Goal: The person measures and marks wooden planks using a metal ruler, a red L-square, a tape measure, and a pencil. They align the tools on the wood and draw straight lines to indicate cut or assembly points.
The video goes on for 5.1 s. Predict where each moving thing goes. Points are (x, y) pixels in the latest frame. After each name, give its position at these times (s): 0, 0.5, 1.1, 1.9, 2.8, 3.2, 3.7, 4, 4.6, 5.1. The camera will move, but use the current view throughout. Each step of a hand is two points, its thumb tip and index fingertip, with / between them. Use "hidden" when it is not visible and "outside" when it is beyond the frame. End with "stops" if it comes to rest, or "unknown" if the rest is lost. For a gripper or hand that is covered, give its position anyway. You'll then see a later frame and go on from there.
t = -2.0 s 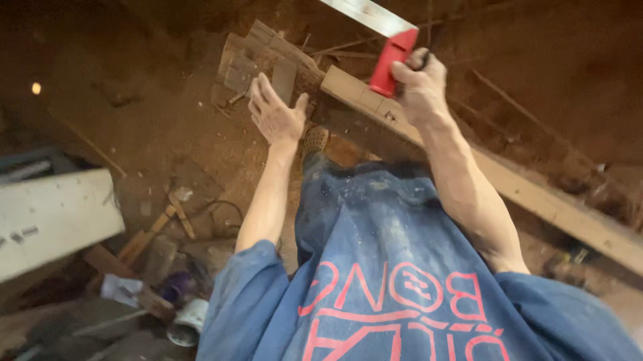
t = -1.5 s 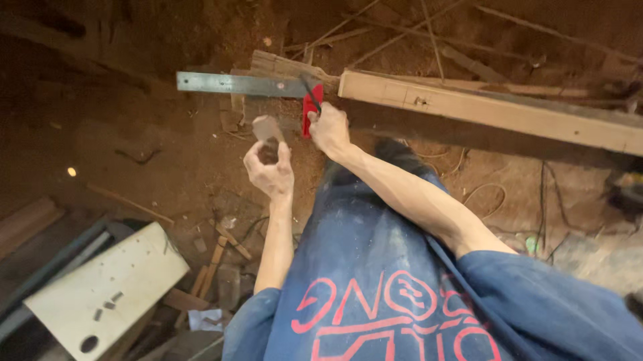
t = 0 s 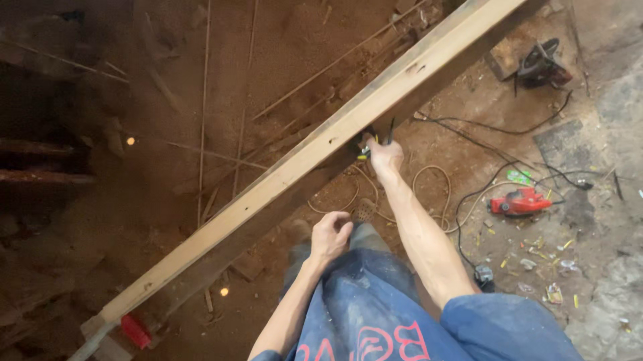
black pencil: (390, 133) (395, 170) (509, 80) (505, 23) (482, 32) (482, 30) (482, 31) (460, 49) (445, 80) (458, 55)
yellow and black tape measure: (365, 143) (376, 175) (448, 128) (415, 120) (397, 122) (395, 123) (396, 124) (397, 122) (367, 146) (342, 166)
left hand: (349, 224)/(345, 217) (386, 183)/(375, 165) (461, 117)/(454, 116) (427, 81)/(417, 94) (412, 86)/(395, 96) (413, 84)/(392, 94) (414, 83)/(393, 93) (415, 82)/(394, 93) (412, 84)/(401, 98) (342, 135)/(332, 144)
right hand: (366, 139)/(373, 143) (373, 185)/(384, 186) (501, 91)/(504, 90) (485, 27)/(484, 40) (467, 40)/(462, 51) (467, 38)/(463, 50) (467, 37)/(463, 52) (446, 54)/(444, 71) (426, 72)/(434, 85) (432, 67)/(439, 78)

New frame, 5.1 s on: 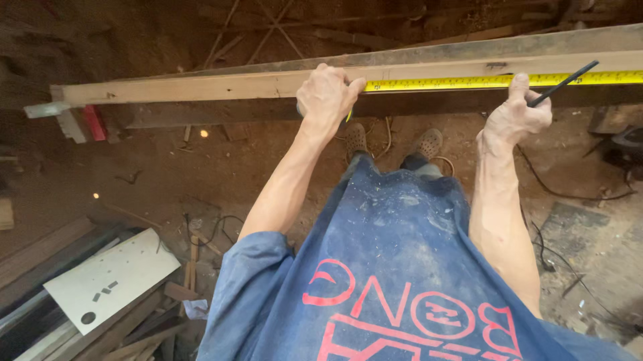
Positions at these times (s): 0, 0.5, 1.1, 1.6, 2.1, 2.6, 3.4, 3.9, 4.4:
black pencil: (563, 84) (567, 83) (434, 104) (327, 138) (265, 155) (261, 92) (263, 92) (262, 93) (256, 94)
yellow and black tape measure: (342, 113) (343, 108) (284, 142) (262, 169) (207, 181) (143, 120) stops
left hand: (363, 83)/(347, 84) (358, 79)/(342, 80) (312, 120)/(302, 126) (280, 153)/(278, 152) (220, 170)/(224, 164) (152, 96)/(149, 92) stops
right hand: (523, 75)/(519, 92) (527, 74)/(525, 90) (411, 108)/(406, 112) (313, 142)/(311, 149) (251, 155)/(252, 160) (237, 87)/(238, 97) (241, 87)/(243, 100) (239, 88)/(242, 101) (232, 89)/(237, 102)

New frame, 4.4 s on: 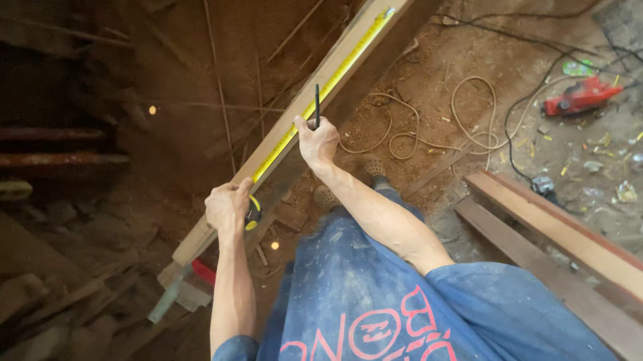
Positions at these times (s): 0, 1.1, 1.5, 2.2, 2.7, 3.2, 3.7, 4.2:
red-handled metal L-square: (178, 282) (178, 282) (178, 282) (178, 282) (178, 282) (178, 282) (182, 278) (139, 295)
black pencil: (316, 106) (285, 135) (285, 134) (276, 157) (219, 257) (206, 257) (199, 250) (172, 266)
yellow and black tape measure: (251, 213) (221, 248) (214, 251) (240, 272) (249, 278) (205, 302) (232, 289) (204, 278)
small wooden block: (195, 295) (195, 295) (195, 295) (195, 295) (195, 295) (195, 295) (184, 308) hidden
left hand: (249, 181)/(240, 187) (210, 224)/(208, 230) (203, 230)/(198, 238) (231, 252)/(220, 242) (219, 282)/(224, 282) (175, 315)/(194, 313) (205, 292)/(195, 296) (180, 283)/(187, 287)
right hand: (297, 119)/(307, 130) (271, 151)/(284, 158) (271, 148)/(284, 155) (268, 167)/(278, 176) (219, 271)/(225, 252) (206, 271)/(217, 256) (211, 274)/(217, 254) (174, 280)/(174, 273)

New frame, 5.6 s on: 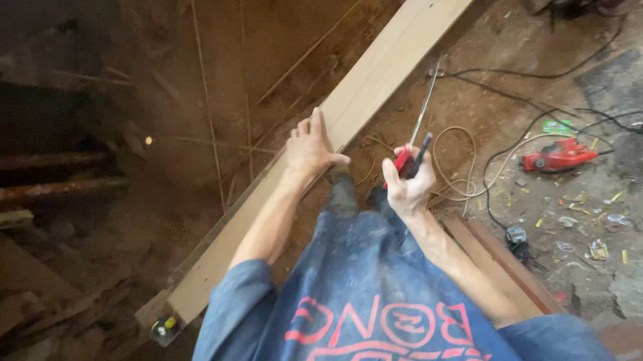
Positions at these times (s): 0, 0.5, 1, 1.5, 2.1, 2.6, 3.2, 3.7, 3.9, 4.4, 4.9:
red-handled metal L-square: (412, 142) (354, 138) (307, 116) (314, 124) (318, 121) (319, 123) (317, 121) (323, 126) (322, 124) stops
black pencil: (420, 154) (346, 146) (376, 119) (334, 124) (336, 123) (331, 120) (332, 116) (363, 133) (346, 122) (343, 124) (336, 112)
left hand: (344, 159)/(311, 110) (341, 155)/(338, 148) (289, 120)/(290, 112) (296, 131)/(301, 122) (301, 125)/(302, 118) (302, 124)/(301, 117) stops
right hand: (388, 161)/(406, 150) (338, 163)/(338, 152) (365, 123)/(360, 125) (329, 122)/(327, 116) (325, 120)/(328, 117) (324, 116)/(329, 114) (324, 111)/(329, 111) (355, 128)/(357, 127) (339, 116)/(343, 117) (335, 117)/(339, 120) (328, 106)/(331, 107)

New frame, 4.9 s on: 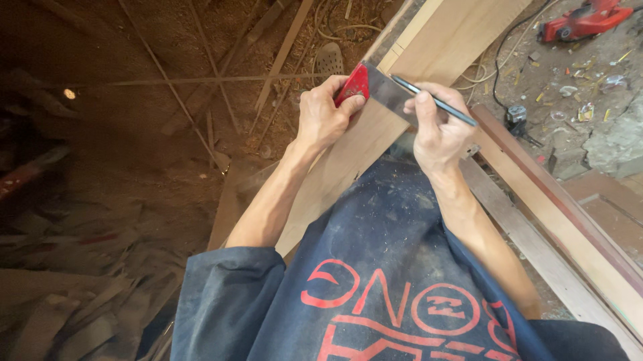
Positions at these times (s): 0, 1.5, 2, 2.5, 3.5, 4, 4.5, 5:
red-handled metal L-square: (385, 89) (399, 75) (398, 75) (400, 76) (404, 69) (401, 68) (401, 68) (463, 35)
black pencil: (434, 100) (462, 114) (450, 89) (488, 123) (468, 110) (458, 91) (458, 89) (593, 66)
left hand: (361, 100)/(353, 81) (373, 83)/(364, 66) (373, 84)/(363, 66) (374, 82)/(364, 65) (377, 77)/(368, 60) (377, 75)/(368, 59) (376, 74)/(365, 58) (432, 39)/(420, 24)
right hand: (421, 93)/(421, 88) (451, 104)/(450, 102) (437, 79)/(439, 76) (476, 110)/(477, 111) (457, 100)/(459, 99) (446, 81)/(448, 80) (446, 84)/(447, 80) (589, 53)/(564, 56)

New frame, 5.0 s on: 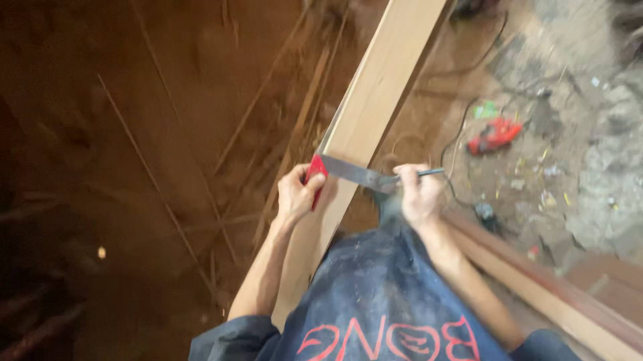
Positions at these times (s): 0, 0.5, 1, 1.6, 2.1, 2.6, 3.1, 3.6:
red-handled metal L-square: (342, 170) (446, 99) outside outside outside outside outside outside
black pencil: (417, 174) (522, 99) (545, 18) outside outside outside outside outside
left hand: (321, 176)/(316, 169) (434, 107)/(421, 102) outside outside outside outside outside outside
right hand: (408, 168)/(401, 172) (534, 85)/(505, 103) outside/(531, 18) outside outside outside outside outside

